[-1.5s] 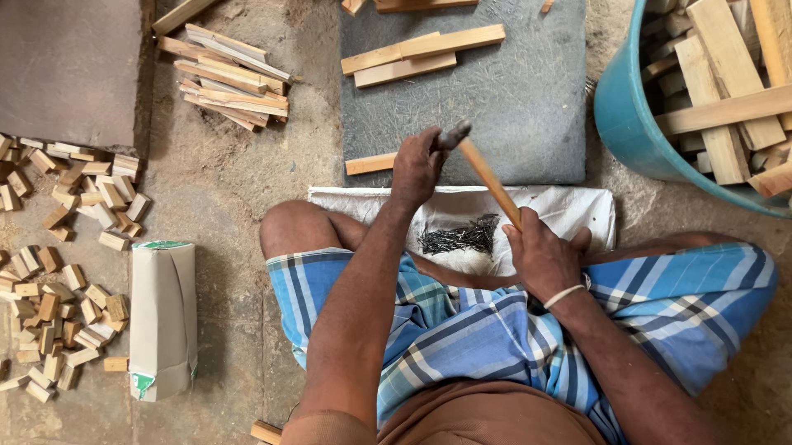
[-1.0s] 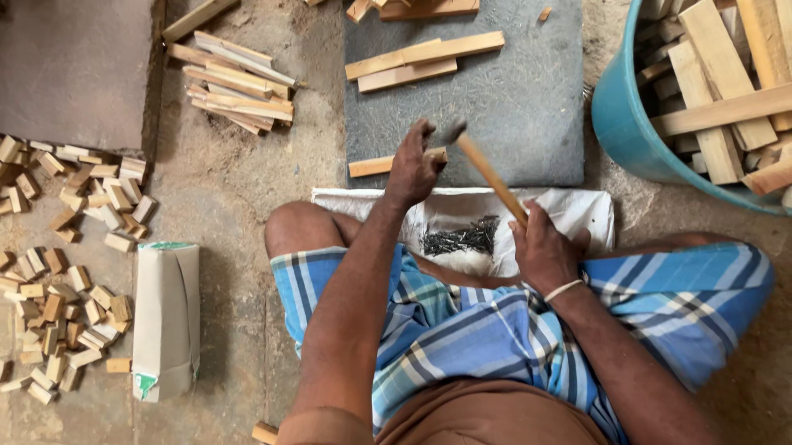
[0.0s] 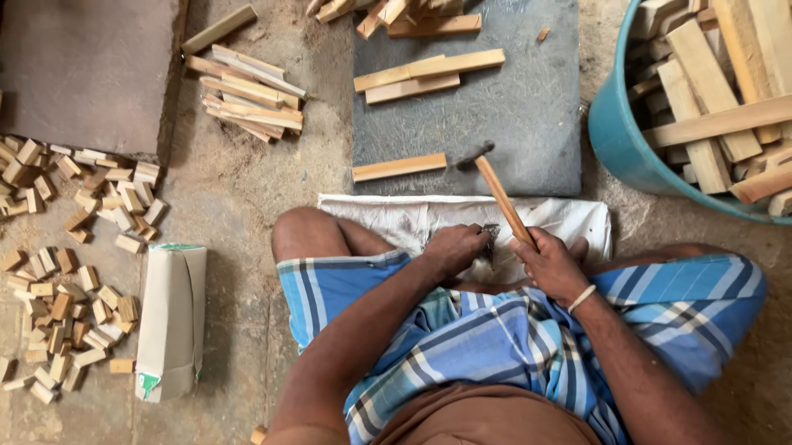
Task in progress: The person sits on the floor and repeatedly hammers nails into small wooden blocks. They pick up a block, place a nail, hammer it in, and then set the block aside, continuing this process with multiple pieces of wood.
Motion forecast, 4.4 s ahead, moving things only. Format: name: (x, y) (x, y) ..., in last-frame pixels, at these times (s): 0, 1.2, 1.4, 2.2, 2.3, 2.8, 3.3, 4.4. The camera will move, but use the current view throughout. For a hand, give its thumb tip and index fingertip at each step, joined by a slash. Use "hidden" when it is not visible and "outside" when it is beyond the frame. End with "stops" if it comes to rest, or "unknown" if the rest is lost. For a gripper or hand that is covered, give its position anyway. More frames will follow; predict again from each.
hammer with wooden handle: (497, 193) (511, 193) (512, 190) (496, 175) (491, 180) (536, 201) (538, 199) (522, 193)
orange-tan wooden strip: (398, 167) (398, 167) (398, 167) (397, 169) (396, 170) (398, 169) (270, 128) (234, 85)
left hand: (475, 251)/(482, 243) (461, 230)/(463, 220) (437, 183)/(435, 165) (438, 159)/(433, 147) (437, 160)/(434, 149) (427, 159)/(423, 133) (344, 133)/(342, 104) (469, 235)/(474, 228)
right hand: (511, 245)/(512, 249) (511, 233)/(506, 238) (511, 234)/(504, 235) (509, 235)/(521, 224) (507, 233)/(519, 222) (522, 236)/(539, 208) (535, 249)/(534, 264) (520, 241)/(520, 246)

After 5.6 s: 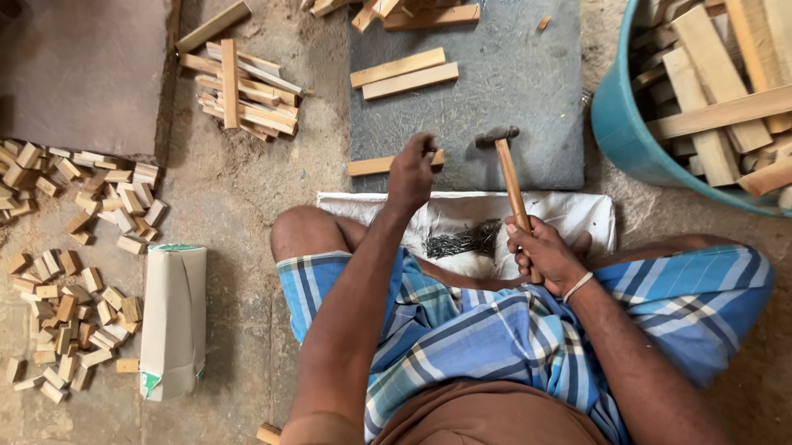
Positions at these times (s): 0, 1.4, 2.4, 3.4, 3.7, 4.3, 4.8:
hammer with wooden handle: (511, 180) (500, 175) (504, 183) (508, 180) (503, 178) (546, 186) (521, 179)
golden wooden strip: (396, 163) (396, 163) (398, 165) (398, 165) (396, 168) (397, 168) (343, 151)
left hand: (431, 155)/(431, 139) (442, 156)/(446, 139) (474, 240)/(482, 232) (427, 163)/(433, 152) (445, 162)/(439, 139) (445, 172)/(435, 140) (386, 135)/(398, 125)
right hand: (509, 229)/(504, 225) (515, 231)/(526, 227) (511, 234)/(514, 241) (511, 226)/(513, 236) (512, 230)/(518, 232) (541, 245)/(550, 227) (528, 235)/(526, 244)

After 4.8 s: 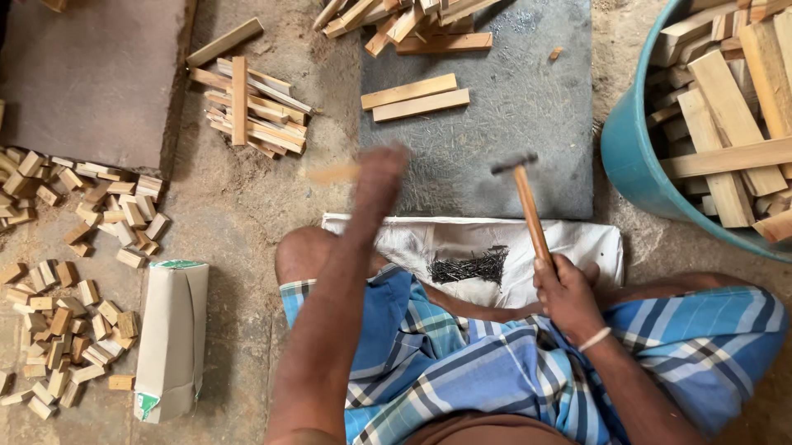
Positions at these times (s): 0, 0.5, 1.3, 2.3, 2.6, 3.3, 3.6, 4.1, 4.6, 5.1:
hammer with wooden handle: (528, 205) (531, 212) (532, 207) (513, 208) (512, 208) (506, 196) (495, 206) (512, 183) (530, 206) (528, 203)
golden wooden strip: (350, 171) (271, 104) stops
pale wooden strip: (421, 105) (432, 110) (419, 196) (419, 196) (419, 196) (406, 186) stops
left hand: (394, 155)/(405, 145) (419, 141)/(415, 125) (427, 204)/(427, 196) (476, 244)/(483, 236) (435, 181)/(438, 170) (443, 176)/(441, 165) (445, 175)/(443, 164) (444, 191)/(439, 158) (439, 177)/(449, 164) (443, 173)/(446, 159)
right hand: (535, 261)/(532, 271) (526, 265)/(529, 275) (529, 251)/(530, 264) (514, 255)/(518, 266) (516, 254)/(510, 257) (517, 258)/(528, 246) (514, 260)/(527, 250) (522, 251)/(535, 235) (526, 256)/(530, 266) (526, 255)/(531, 264)

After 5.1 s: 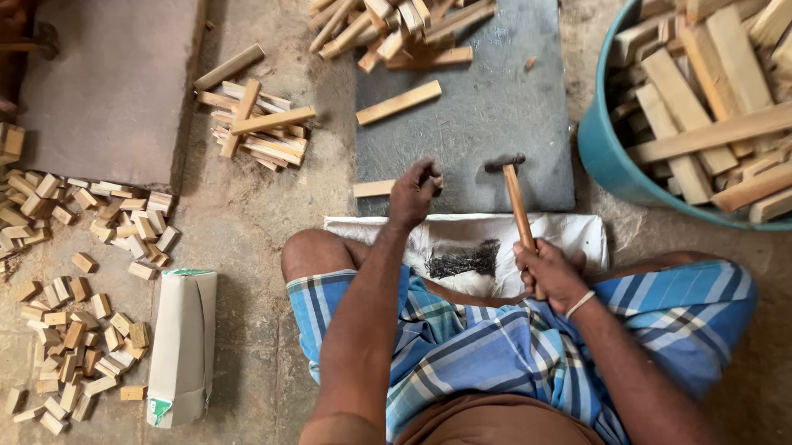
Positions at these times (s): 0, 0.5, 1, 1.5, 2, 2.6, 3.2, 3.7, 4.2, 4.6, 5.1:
hammer with wooden handle: (516, 201) (517, 204) (517, 204) (517, 204) (517, 205) (495, 190) (477, 204) (479, 193) (500, 193) (531, 203) (490, 207)
pale wooden strip: (397, 187) (397, 186) (398, 187) (398, 187) (397, 187) (396, 189) (397, 188) (400, 187) (401, 187) (421, 167) (404, 187)
left hand: (435, 177)/(438, 164) (437, 178)/(435, 163) (425, 161)/(418, 146) (427, 163)/(422, 149) (435, 175)/(432, 160) (436, 178)/(434, 165) (438, 178)/(436, 166) (427, 176)/(418, 152) (437, 186)/(437, 165) (397, 160)/(374, 148) (479, 267)/(483, 255)
right hand: (517, 250)/(523, 258) (515, 244)/(515, 250) (514, 247)/(512, 249) (514, 246)/(515, 250) (514, 244)/(515, 251) (509, 246)/(519, 236) (505, 254)/(518, 245) (515, 236)/(530, 229) (517, 244)/(528, 248) (528, 245)/(531, 257) (500, 251)/(501, 259)

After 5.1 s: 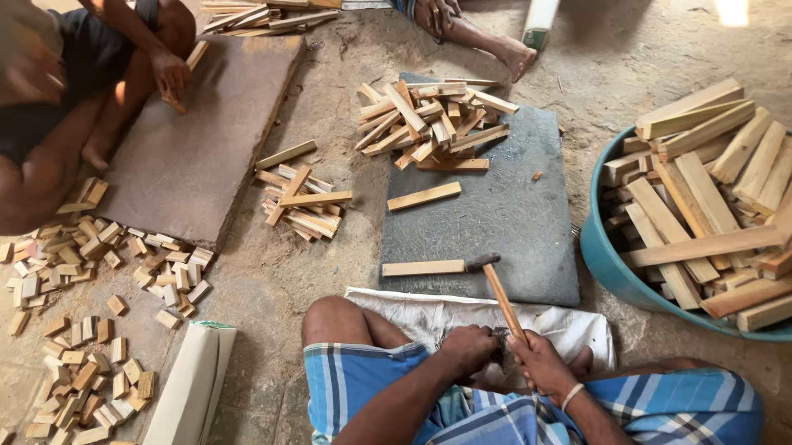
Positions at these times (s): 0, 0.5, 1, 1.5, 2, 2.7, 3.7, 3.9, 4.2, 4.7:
hammer with wooden handle: (500, 297) (511, 294) (512, 296) (514, 295) (494, 288) (527, 285) (532, 302) (517, 295) stops
pale wooden strip: (423, 267) (423, 267) (423, 267) (420, 271) (420, 271) (407, 265) (289, 219) stops
yellowish wooden strip: (423, 195) (423, 195) (423, 195) (423, 195) (423, 195) (423, 195) (441, 254) (434, 259) stops
left hand: (488, 356)/(492, 344) (483, 343)/(486, 333) (472, 335)/(480, 321) (459, 265)/(456, 250) (462, 269)/(456, 256) (442, 265)/(448, 251) (423, 274)/(424, 254) (486, 335)/(489, 324) (483, 347)/(491, 338) (476, 331)/(471, 323)
right hand: (509, 341)/(510, 349) (509, 336)/(514, 348) (508, 337)/(514, 349) (516, 335)/(517, 348) (514, 336)/(528, 326) (537, 344)/(536, 344) (530, 351)/(533, 359) (520, 337)/(519, 344) (515, 336)/(515, 343) (513, 337)/(515, 341)

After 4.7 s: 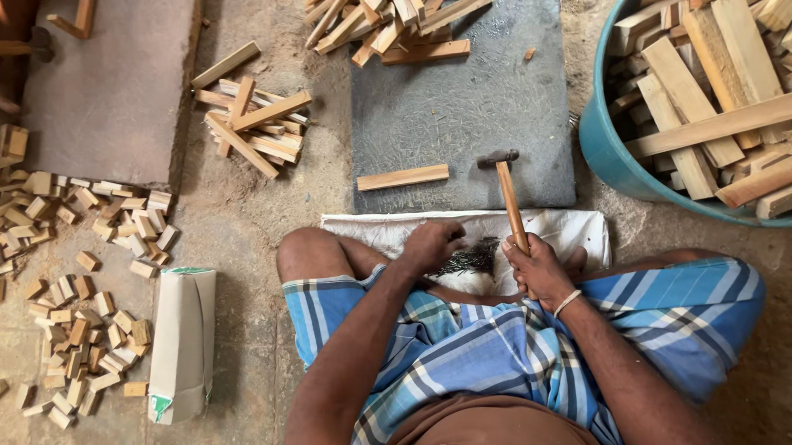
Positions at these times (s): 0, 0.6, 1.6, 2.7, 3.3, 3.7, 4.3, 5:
hammer with wooden handle: (510, 199) (511, 201) (536, 185) (494, 206) (502, 201) stops
left hand: (465, 242)/(460, 234) (439, 167)/(441, 151) (432, 172)/(432, 153) (461, 253)/(469, 251) (464, 265)/(474, 259) (461, 254)/(475, 240) (472, 263)/(475, 241) (434, 174)/(431, 156)
right hand: (503, 245)/(506, 248) (503, 246)/(504, 247) (530, 247)/(540, 232) (502, 251)/(507, 262) (504, 245)/(509, 257) (500, 255)/(505, 261) (494, 249)/(500, 256) (506, 249)/(503, 256)

